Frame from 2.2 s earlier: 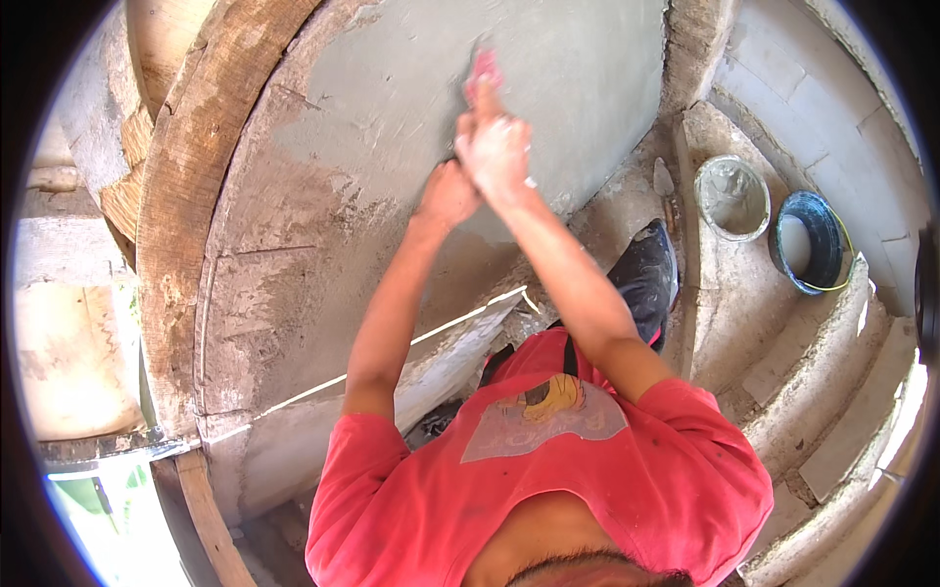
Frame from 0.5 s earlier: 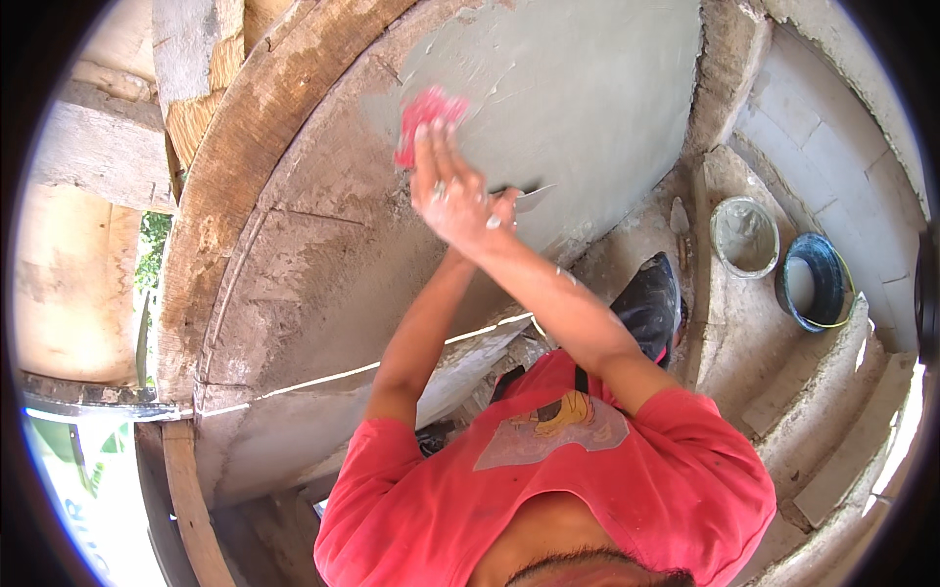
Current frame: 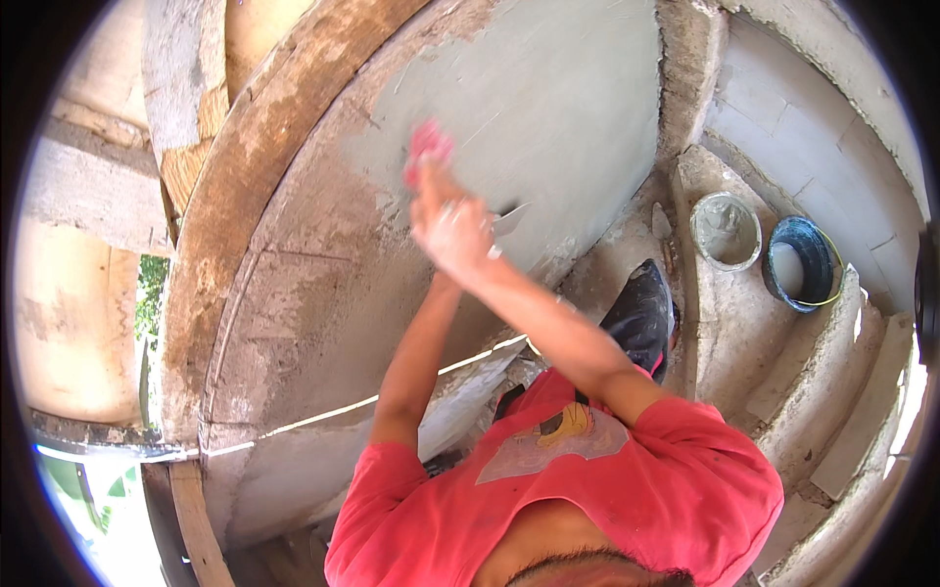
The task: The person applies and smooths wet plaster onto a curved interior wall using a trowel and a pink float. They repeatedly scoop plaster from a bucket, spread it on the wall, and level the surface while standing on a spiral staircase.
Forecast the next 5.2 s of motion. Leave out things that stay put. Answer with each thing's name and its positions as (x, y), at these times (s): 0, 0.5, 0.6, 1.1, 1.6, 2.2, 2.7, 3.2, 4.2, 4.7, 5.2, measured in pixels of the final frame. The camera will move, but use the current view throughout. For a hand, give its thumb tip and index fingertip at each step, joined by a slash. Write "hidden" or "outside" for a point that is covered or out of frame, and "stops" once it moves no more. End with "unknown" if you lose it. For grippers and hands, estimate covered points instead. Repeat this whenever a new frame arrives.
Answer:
red-handled plaster scraper: (429, 147) (540, 98) (489, 129) (613, 186) (743, 265) (728, 256) (715, 244) (731, 242) (607, 258) (554, 211) (572, 233)
red-handled plaster scraper: (507, 217) (507, 220) (507, 220) (506, 220) (575, 239) (622, 277) (614, 283) (619, 275) (561, 301) (559, 299) (535, 292)
left hand: (488, 230)/(491, 217) (487, 237)/(489, 220) (489, 233)/(490, 216) (485, 234)/(490, 218) (554, 245)/(556, 240) (607, 284)/(606, 280) (595, 291)/(595, 289) (602, 284)/(602, 282) (548, 306)/(541, 305) (534, 312)/(526, 310) (524, 303)/(519, 300)
right hand: (420, 202)/(431, 154) (538, 134)/(548, 108) (477, 178)/(496, 140) (620, 215)/(612, 205) (754, 261)/(753, 266) (734, 245)/(738, 252) (723, 240)/(722, 238) (741, 245)/(740, 241) (617, 267)/(618, 260) (547, 228)/(561, 214) (576, 238)/(574, 238)

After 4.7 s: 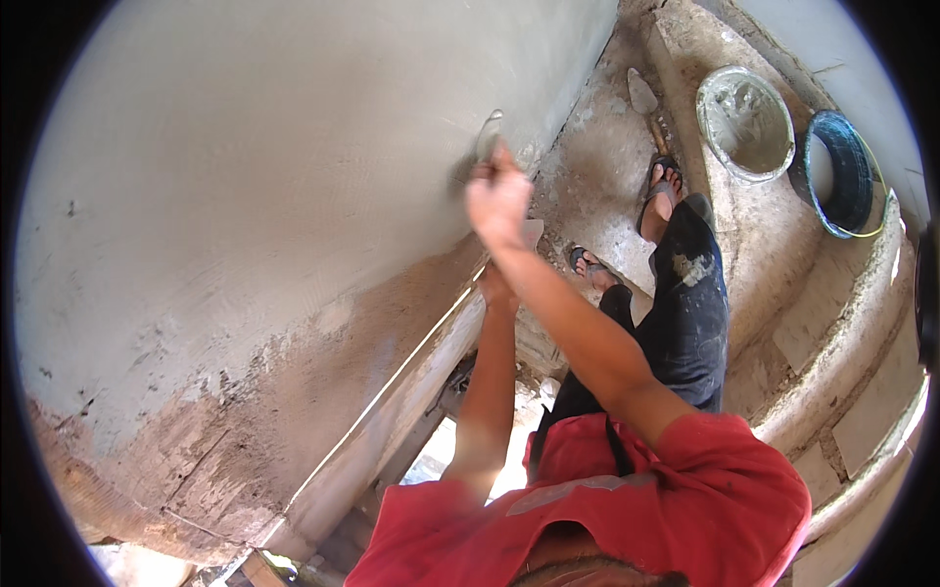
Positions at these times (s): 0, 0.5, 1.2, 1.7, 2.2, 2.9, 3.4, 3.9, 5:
red-handled plaster scraper: (489, 139) (527, 167) (396, 39) outside (560, 117) (545, 117) (537, 118) outside outside
red-handled plaster scraper: (530, 233) (497, 234) (495, 192) (481, 212) (356, 179) (770, 132) (759, 132) stops
left hand: (503, 257)/(493, 252) (486, 254)/(480, 247) (477, 220)/(480, 213) (443, 271)/(438, 257) (300, 262)/(329, 222) (746, 141)/(760, 106) (299, 281)/(275, 221) (314, 280)/(282, 214) (220, 219)/(151, 118)
right hand: (485, 171)/(501, 138) (535, 176)/(531, 171) outside unknown

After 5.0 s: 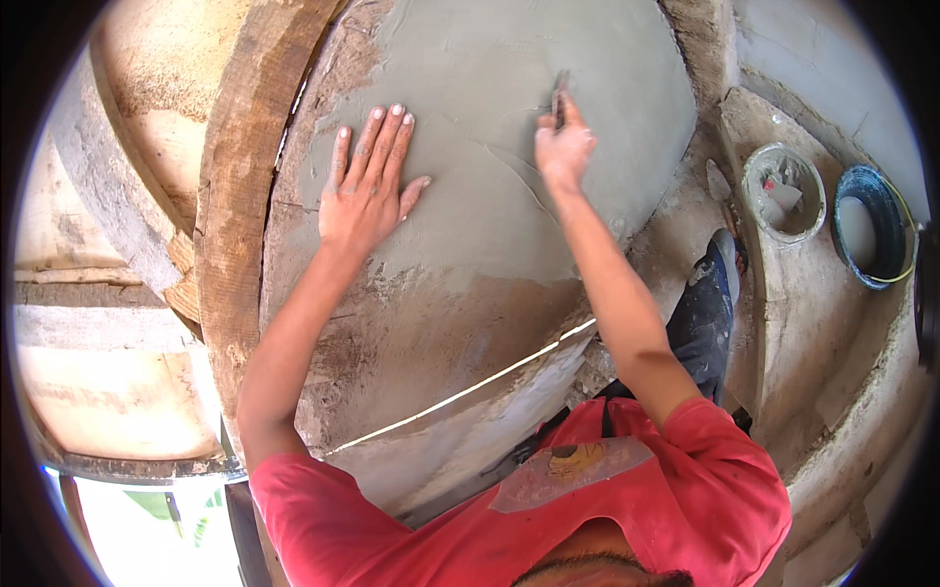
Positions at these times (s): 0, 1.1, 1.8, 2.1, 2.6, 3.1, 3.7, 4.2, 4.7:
red-handled plaster scraper: (560, 95) (539, 50) (497, 95) (578, 128) (582, 141) (609, 97) (581, 34) (469, 212) (475, 244)
left hand: (426, 180)/(409, 120) (387, 174)/(383, 116) (386, 170)/(383, 114) (382, 172)/(381, 115) (380, 173)/(380, 116) (381, 174)/(384, 115) (387, 174)/(389, 113) stops
right hand: (552, 115)/(564, 96) (522, 82)/(529, 46) (487, 142)/(494, 101) (577, 155)/(584, 138) (583, 167)/(589, 151) (618, 119)/(622, 103) (591, 59)/(595, 33) (501, 250)/(488, 212) (493, 291)/(486, 256)

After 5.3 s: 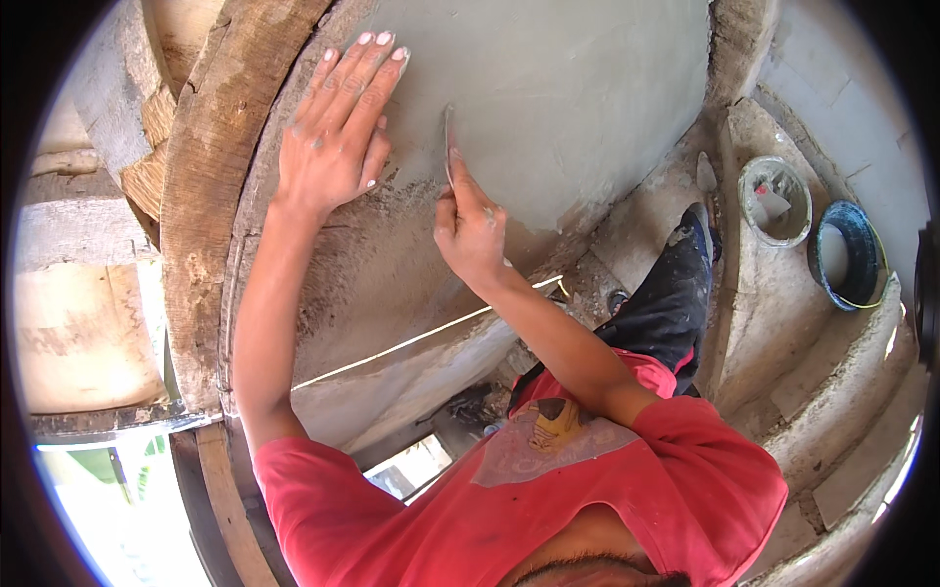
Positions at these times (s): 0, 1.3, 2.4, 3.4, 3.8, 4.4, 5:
red-handled plaster scraper: (449, 144) (396, 81) (476, 15) (533, 261) (596, 158) (660, 64) (592, 121)
left hand: (371, 116)/(403, 50) (259, 181)/(262, 67) (291, 145)/(281, 86) (305, 134)/(282, 82) (307, 132)/(287, 81) (310, 134)/(296, 78) (310, 133)/(301, 75)
right hand: (463, 191)/(466, 145) (389, 115)/(404, 66) (467, 68)/(477, 52) (545, 244)/(543, 239) (617, 147)/(614, 147) (684, 65)/(675, 63) (624, 109)/(614, 114)

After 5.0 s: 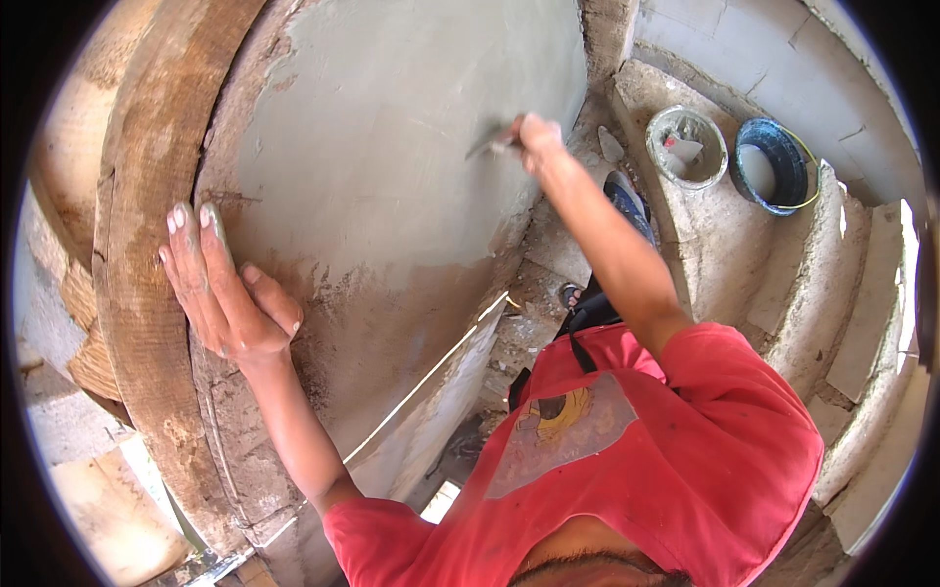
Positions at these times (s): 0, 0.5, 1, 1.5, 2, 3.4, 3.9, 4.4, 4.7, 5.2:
red-handled plaster scraper: (492, 142) (567, 59) (496, 145) (504, 182) (539, 33) (566, 61) (548, 90) (529, 120) (444, 53) (488, 155)
left hand: (235, 270)/(204, 210) (232, 265)/(207, 205) (229, 266)/(191, 217) (230, 266)/(193, 215) (233, 259)/(200, 210) (493, 219)/(475, 202) (430, 243)/(400, 248) (427, 231)/(391, 243) (441, 204)/(407, 209) (432, 194)/(399, 194)
right hand: (519, 119)/(511, 128) (585, 78)/(579, 69) (488, 175)/(501, 140) (516, 167)/(516, 169) (530, 62)/(536, 45) (577, 73)/(570, 66) outside (545, 132)/(536, 118) (468, 39)/(453, 29) (518, 154)/(497, 157)

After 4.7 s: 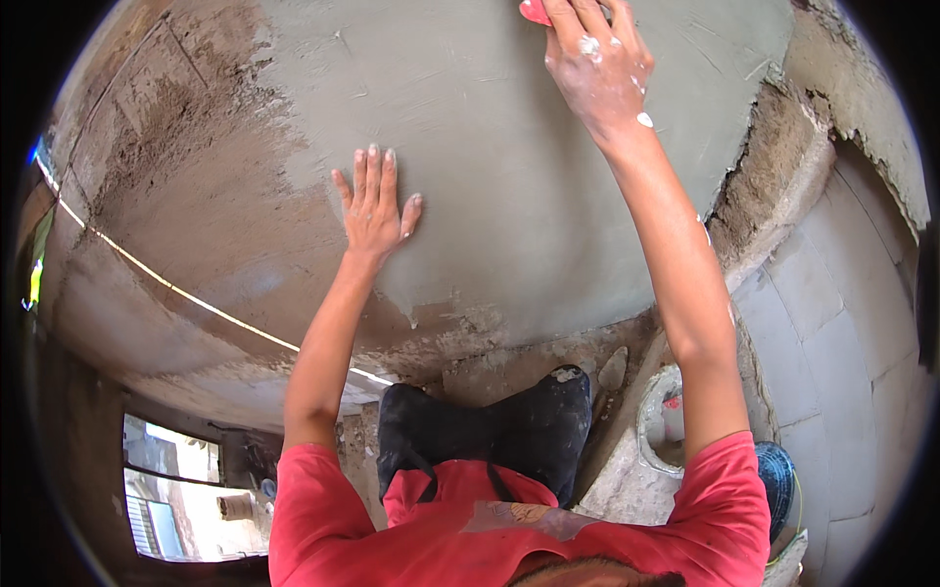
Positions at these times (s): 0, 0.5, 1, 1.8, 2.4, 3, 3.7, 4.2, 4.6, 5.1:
red-handled plaster scraper: (535, 10) (487, 171) (397, 137) (466, 227) (656, 28) (676, 76) (692, 128) (682, 144) (746, 88) (716, 137)
left hand: (414, 194)/(385, 152) (418, 177)/(395, 135) (377, 207)/(350, 175) (373, 207)/(346, 176) (366, 209)/(338, 178) stops
right hand: (570, 27)/outside (515, 209)/(490, 177) (417, 173)/(395, 147) (481, 252)/(467, 234) (677, 54)/(665, 21) (741, 41)/(736, 5) (703, 176)/(699, 137) (682, 183)/(681, 149) (749, 137)/(751, 108) (718, 171)/(716, 139)

